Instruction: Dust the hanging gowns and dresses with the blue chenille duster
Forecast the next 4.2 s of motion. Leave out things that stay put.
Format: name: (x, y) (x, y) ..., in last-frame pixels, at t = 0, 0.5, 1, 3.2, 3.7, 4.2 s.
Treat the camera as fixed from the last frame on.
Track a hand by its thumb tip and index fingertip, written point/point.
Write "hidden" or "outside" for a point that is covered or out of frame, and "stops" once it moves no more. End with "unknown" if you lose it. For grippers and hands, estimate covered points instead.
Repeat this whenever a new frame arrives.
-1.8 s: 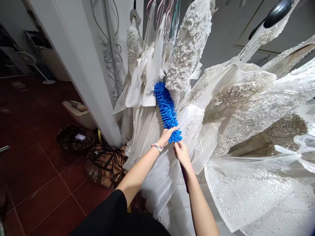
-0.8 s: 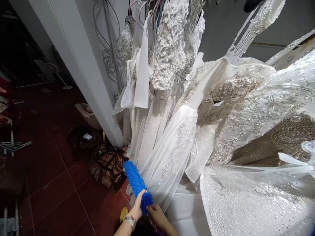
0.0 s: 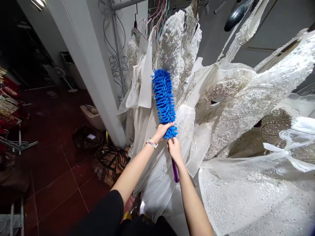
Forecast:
blue chenille duster with purple handle: (166, 111) (152, 134) (139, 156) (170, 109) (158, 130) (146, 151)

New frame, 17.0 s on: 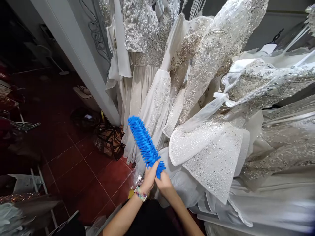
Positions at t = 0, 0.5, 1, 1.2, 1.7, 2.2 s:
blue chenille duster with purple handle: (147, 148) (191, 116) (173, 150) (169, 162) (204, 142) (228, 62)
left hand: (158, 160)/(158, 157) (196, 135)/(196, 134) (180, 161)/(179, 158) (177, 180)/(175, 177) (239, 189)/(231, 179) (243, 96)/(238, 95)
right hand: (154, 175)/(152, 168) (182, 142)/(182, 136) (167, 167)/(166, 167) (164, 187)/(164, 185) unknown

